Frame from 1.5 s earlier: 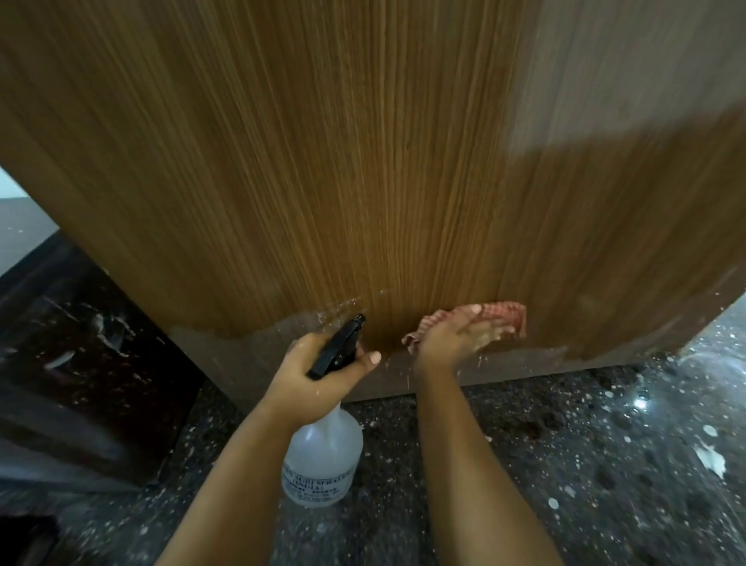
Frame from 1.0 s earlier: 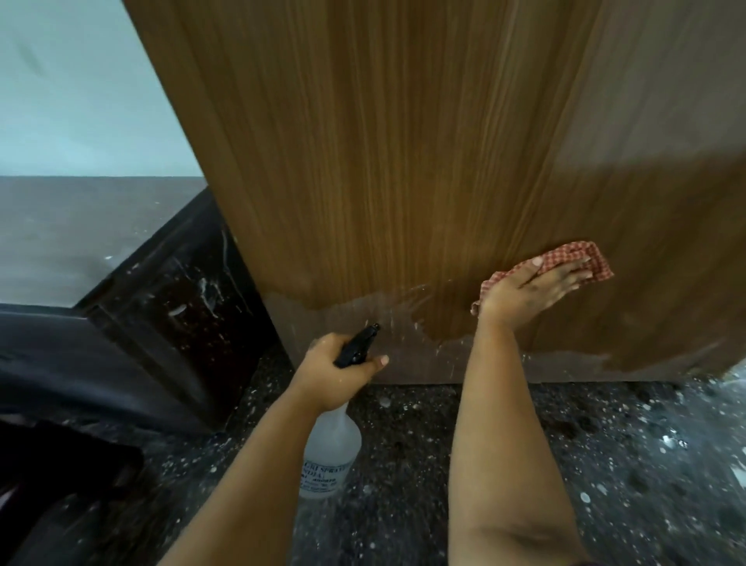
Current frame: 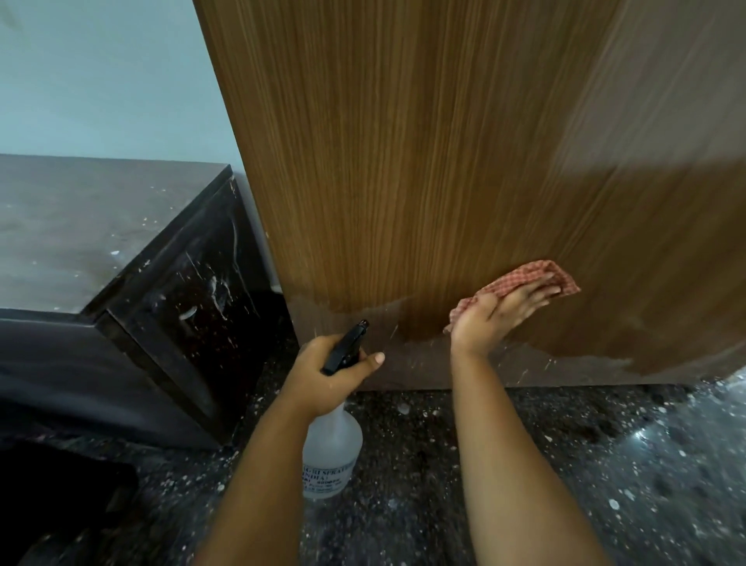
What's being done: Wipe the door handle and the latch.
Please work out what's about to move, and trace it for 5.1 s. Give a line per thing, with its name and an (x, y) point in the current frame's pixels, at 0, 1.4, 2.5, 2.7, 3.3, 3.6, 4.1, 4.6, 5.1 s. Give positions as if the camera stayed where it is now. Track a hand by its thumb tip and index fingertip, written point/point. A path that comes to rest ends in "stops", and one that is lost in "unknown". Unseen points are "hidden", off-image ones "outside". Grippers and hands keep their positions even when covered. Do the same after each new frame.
translucent spray bottle with black nozzle: (333, 426) (310, 433) (281, 425) (272, 425) (264, 426) (282, 423) (292, 469) (296, 479) (295, 464)
red checkered cloth: (515, 286) (405, 314) (340, 253) (353, 344) (350, 336) (423, 256) (448, 358) (441, 324) (363, 342)
left hand: (380, 354)/(359, 373) (348, 367)/(332, 378) (321, 350)/(315, 362) (309, 349)/(306, 362) (295, 340)/(296, 356) (321, 354)/(315, 367) (327, 397)/(320, 412) (330, 410)/(315, 419) (325, 395)/(313, 406)
right hand: (493, 292)/(536, 284) (414, 346)/(374, 318) (336, 293)/(297, 255) (353, 383)/(324, 363) (350, 367)/(324, 355) (413, 292)/(429, 241) (450, 359)/(469, 340) (426, 344)/(468, 316) (366, 377)/(333, 353)

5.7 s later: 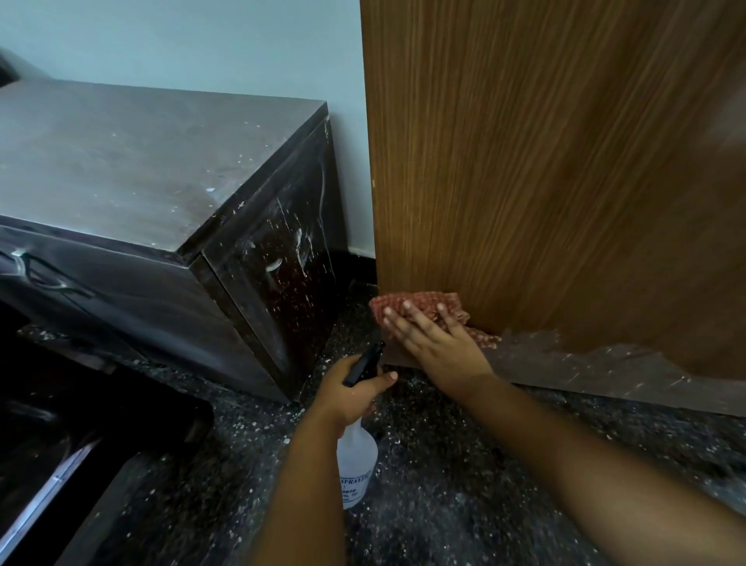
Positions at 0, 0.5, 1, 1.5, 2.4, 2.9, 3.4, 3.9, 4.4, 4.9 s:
translucent spray bottle with black nozzle: (356, 440) (351, 431) (375, 438) (435, 441) (398, 436) (422, 436) (419, 442) (430, 434) (442, 428) (471, 442)
red checkered cloth: (424, 312) (412, 329) (498, 360) (563, 410) (550, 342) (569, 365) (502, 378) (472, 383) (539, 383) (621, 344)
left hand: (394, 372)/(381, 381) (389, 366)/(377, 374) (418, 370)/(403, 378) (499, 393)/(484, 397) (448, 377)/(438, 380) (473, 379)/(462, 384) (469, 383)/(457, 389) (477, 381)/(467, 387) (492, 379)/(480, 381) (527, 397)/(515, 399)
right hand: (417, 351)/(387, 320) (405, 370)/(377, 343) (488, 402)/(487, 389) (576, 425)/(576, 395) (581, 351)/(580, 334) (591, 367)/(588, 346) (518, 386)/(508, 366) (475, 383)/(461, 366) (553, 387)/(549, 367) (574, 352)/(637, 349)

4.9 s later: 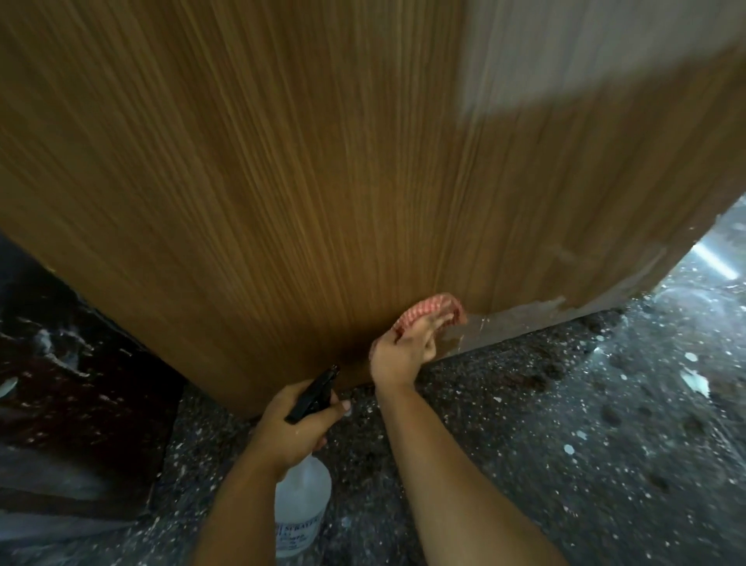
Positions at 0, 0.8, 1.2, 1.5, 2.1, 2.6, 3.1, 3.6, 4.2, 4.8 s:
translucent spray bottle with black nozzle: (303, 476) (328, 466) (363, 451) (380, 444) (393, 447) (436, 432) (475, 405) (464, 385) (445, 383) (441, 396)
red checkered cloth: (424, 314) (438, 341) (442, 355) (423, 349) (433, 355) (492, 361) (553, 392) (506, 301) (503, 314) (511, 317)
left hand: (347, 403)/(337, 410) (375, 389)/(364, 398) (407, 378)/(397, 386) (419, 373)/(409, 381) (436, 377)/(424, 383) (490, 360)/(474, 372) (544, 351)/(521, 357) (505, 315)/(497, 321) (486, 315)/(479, 326) (478, 323)/(472, 332)
right hand: (392, 336)/(438, 313) (443, 334)/(480, 320) (444, 349)/(468, 340) (427, 355)/(456, 339) (444, 354)/(450, 338) (522, 369)/(498, 358) (569, 396)/(568, 383) (502, 302)/(517, 296) (485, 325)/(519, 313) (510, 317)/(540, 311)

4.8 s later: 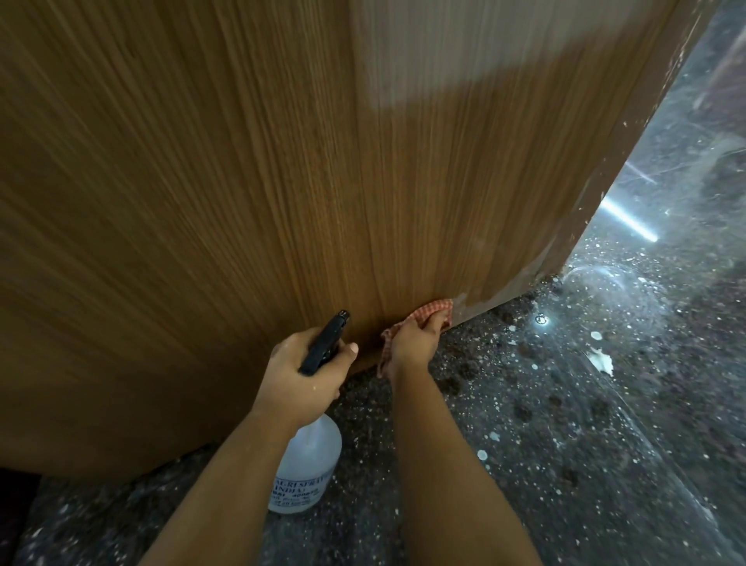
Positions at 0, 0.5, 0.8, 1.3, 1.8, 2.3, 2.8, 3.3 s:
translucent spray bottle with black nozzle: (309, 438) (299, 440) (312, 441) (328, 444) (330, 433) (334, 385) (377, 371) (445, 338)
red checkered cloth: (415, 321) (449, 293) (441, 322) (445, 333) (391, 363) (440, 280) (476, 298) (500, 310)
left hand: (352, 344)/(346, 355) (345, 347)/(340, 359) (351, 352)/(346, 362) (369, 355)/(365, 367) (373, 344)/(363, 355) (396, 291)/(381, 304) (436, 289)/(420, 305) (510, 287)/(490, 292)
right hand: (412, 321)/(444, 310) (447, 297)/(489, 283) (449, 315)/(479, 302) (491, 298)/(463, 302) (408, 335)/(405, 325) (471, 257)/(444, 266) unknown

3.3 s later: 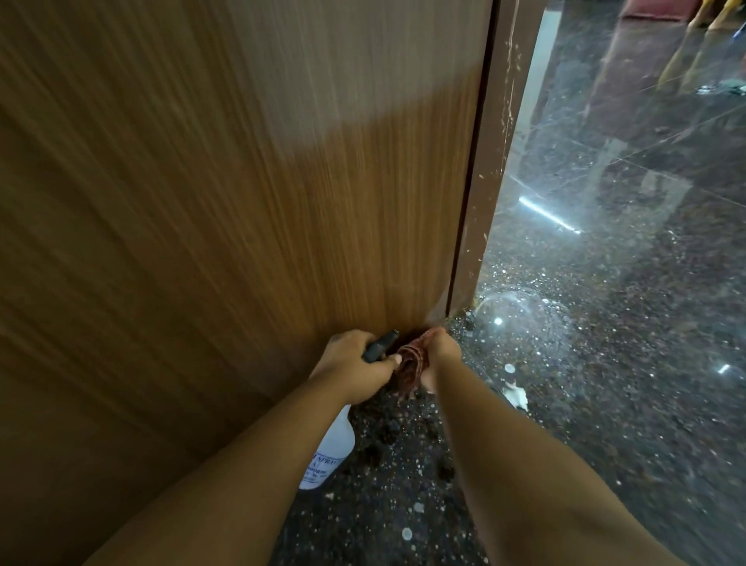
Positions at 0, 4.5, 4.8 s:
translucent spray bottle with black nozzle: (335, 426) outside outside
red checkered cloth: (411, 362) (382, 378) (425, 348)
left hand: (399, 353)/(376, 365) (235, 455)/(222, 466) (238, 477)/(226, 489)
right hand: (431, 334)/(419, 338) (417, 333)/(397, 342) (448, 313)/(442, 317)

